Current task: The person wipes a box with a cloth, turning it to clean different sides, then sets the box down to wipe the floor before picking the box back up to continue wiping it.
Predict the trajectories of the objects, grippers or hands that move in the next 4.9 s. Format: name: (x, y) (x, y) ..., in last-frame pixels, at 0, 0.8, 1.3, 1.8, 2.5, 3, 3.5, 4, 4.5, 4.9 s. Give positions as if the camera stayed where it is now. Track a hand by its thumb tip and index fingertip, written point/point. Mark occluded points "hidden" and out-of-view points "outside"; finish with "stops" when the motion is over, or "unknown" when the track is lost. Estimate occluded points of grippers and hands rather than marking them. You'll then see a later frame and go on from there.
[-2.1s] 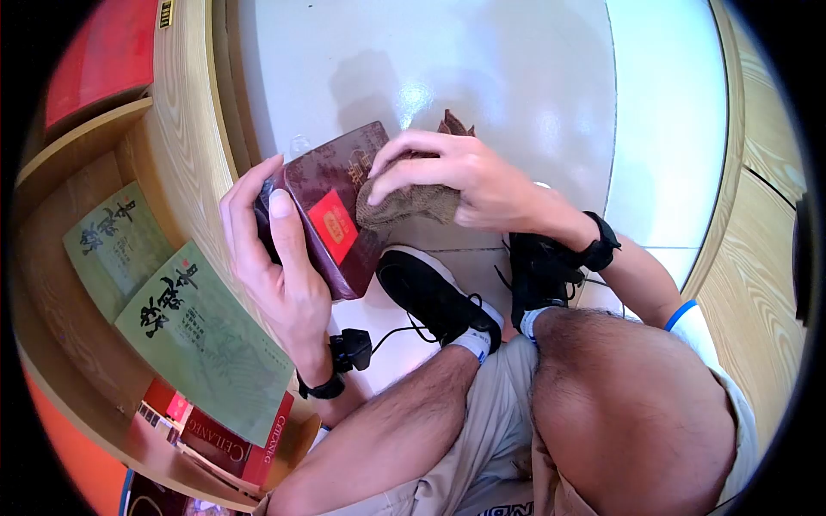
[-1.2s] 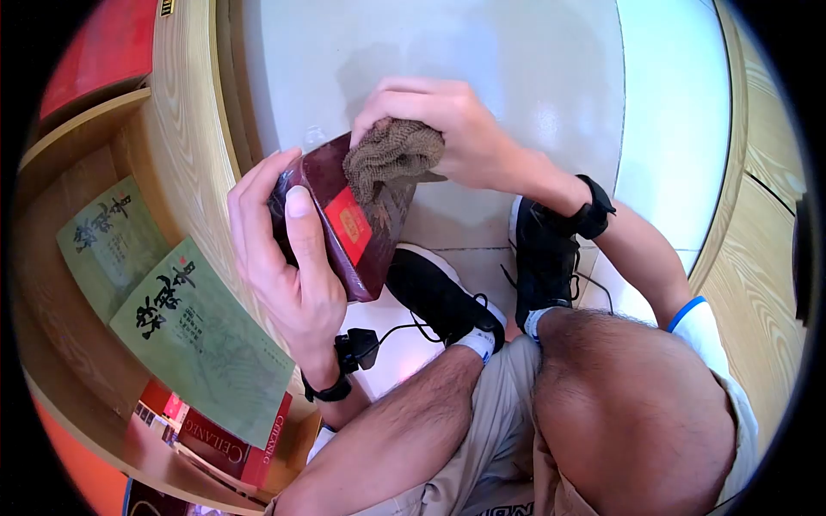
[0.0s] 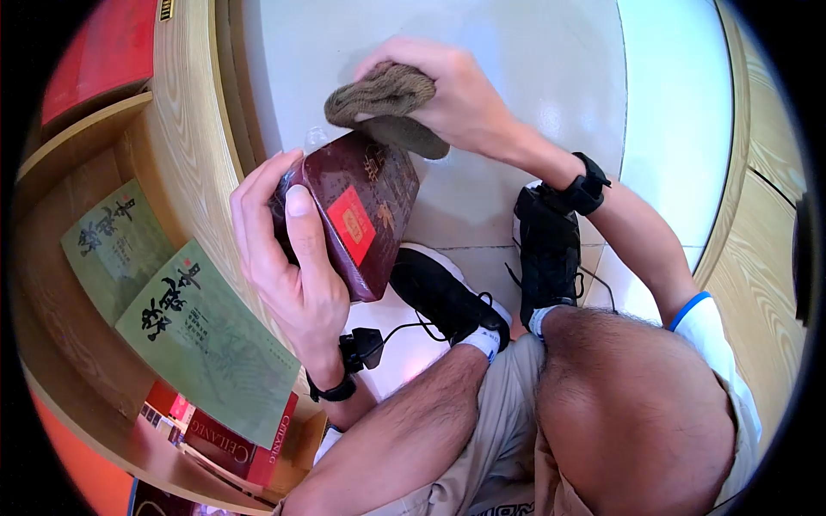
brown cloth: (387, 106) (414, 178) (411, 178) (406, 170) (401, 152) (396, 126) (392, 111) (433, 128) (420, 194) (424, 214)
right hand: (371, 102)/(359, 78) (411, 180)/(384, 168) (401, 181)/(387, 160) (402, 167)/(375, 156) (391, 149)/(371, 133) (380, 124)/(365, 106) (373, 106)/(361, 82) (425, 132)/(415, 93) (422, 205)/(384, 158) (420, 227)/(380, 185)

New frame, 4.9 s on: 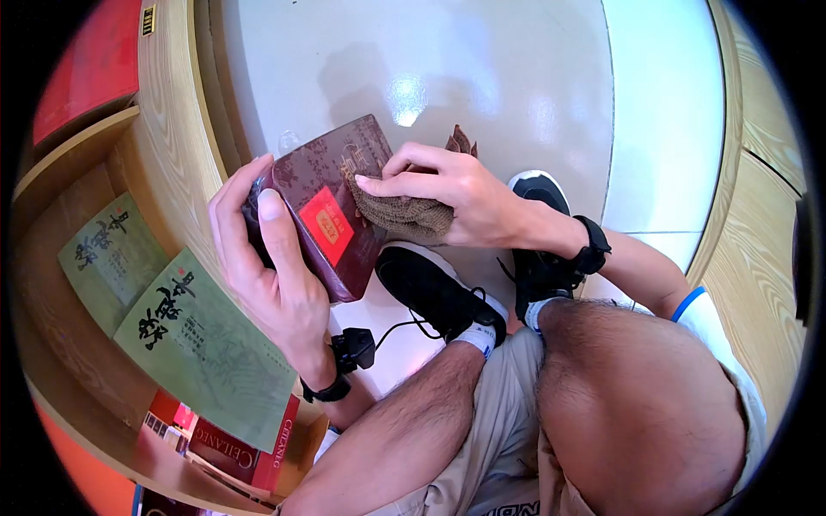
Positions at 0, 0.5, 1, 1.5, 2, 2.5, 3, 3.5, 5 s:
brown cloth: (405, 210) (416, 230) (426, 245) (434, 164) (410, 173) (411, 186) (411, 202) (413, 216) (421, 166)
right hand: (403, 223)/(359, 183) (409, 236)/(371, 211) (423, 249)/(382, 233) (419, 157)/(405, 118) (395, 172)/(377, 135) (409, 184)/(377, 152) (421, 204)/(378, 168) (421, 221)/(381, 181) (423, 156)/(381, 152)

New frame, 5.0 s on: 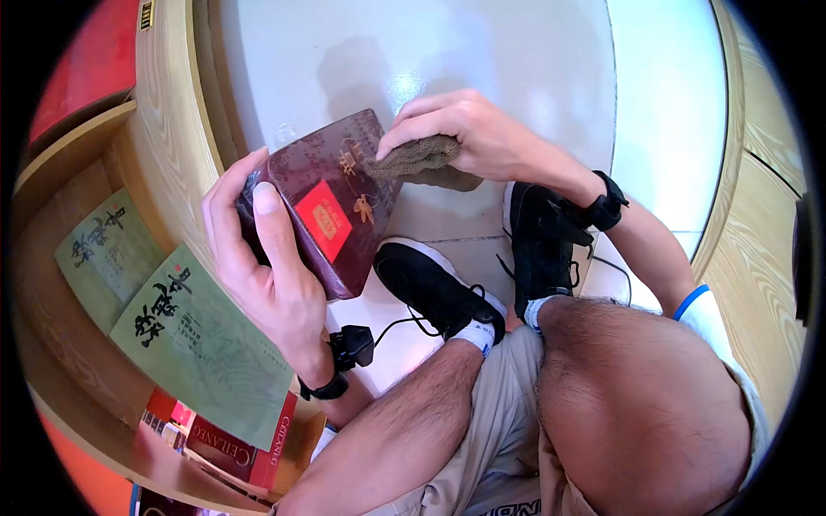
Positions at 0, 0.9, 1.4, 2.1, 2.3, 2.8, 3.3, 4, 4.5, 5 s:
brown cloth: (421, 161) (398, 149) (397, 141) (396, 133) (396, 131) (397, 125) (397, 118) (416, 122) (398, 142) (390, 156)
right hand: (422, 151)/(380, 146) (386, 137)/(364, 114) (382, 127)/(357, 105) (377, 121)/(352, 99) (376, 120)/(352, 97) (372, 118)/(353, 90) (363, 106)/(357, 71) (388, 83)/(406, 54) (383, 147)/(374, 100) (389, 168)/(360, 110)

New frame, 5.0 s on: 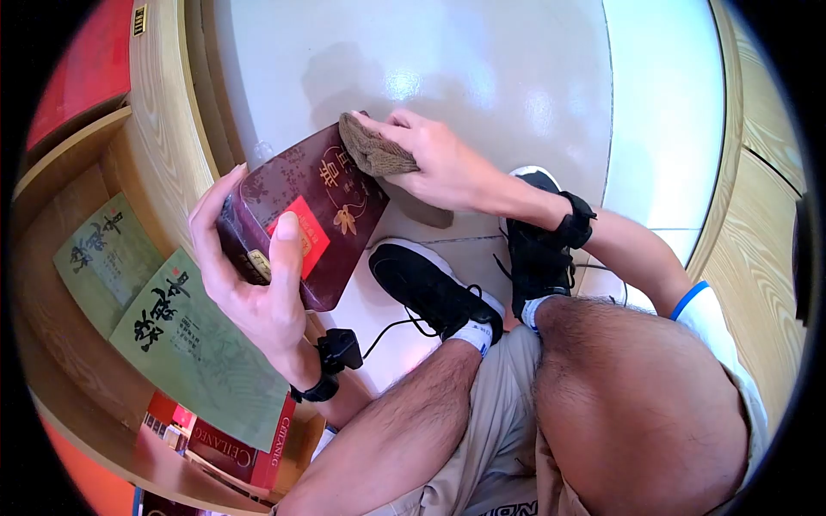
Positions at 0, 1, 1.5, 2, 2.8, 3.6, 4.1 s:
brown cloth: (385, 157) (389, 179) (394, 192) (395, 209) (417, 241) (391, 144) (382, 159)
right hand: (384, 170)/(354, 112) (400, 195)/(368, 134) (408, 209)/(378, 148) (416, 221)/(386, 164) (439, 249)/(413, 212) (389, 135)/(357, 85) (394, 159)/(356, 109)

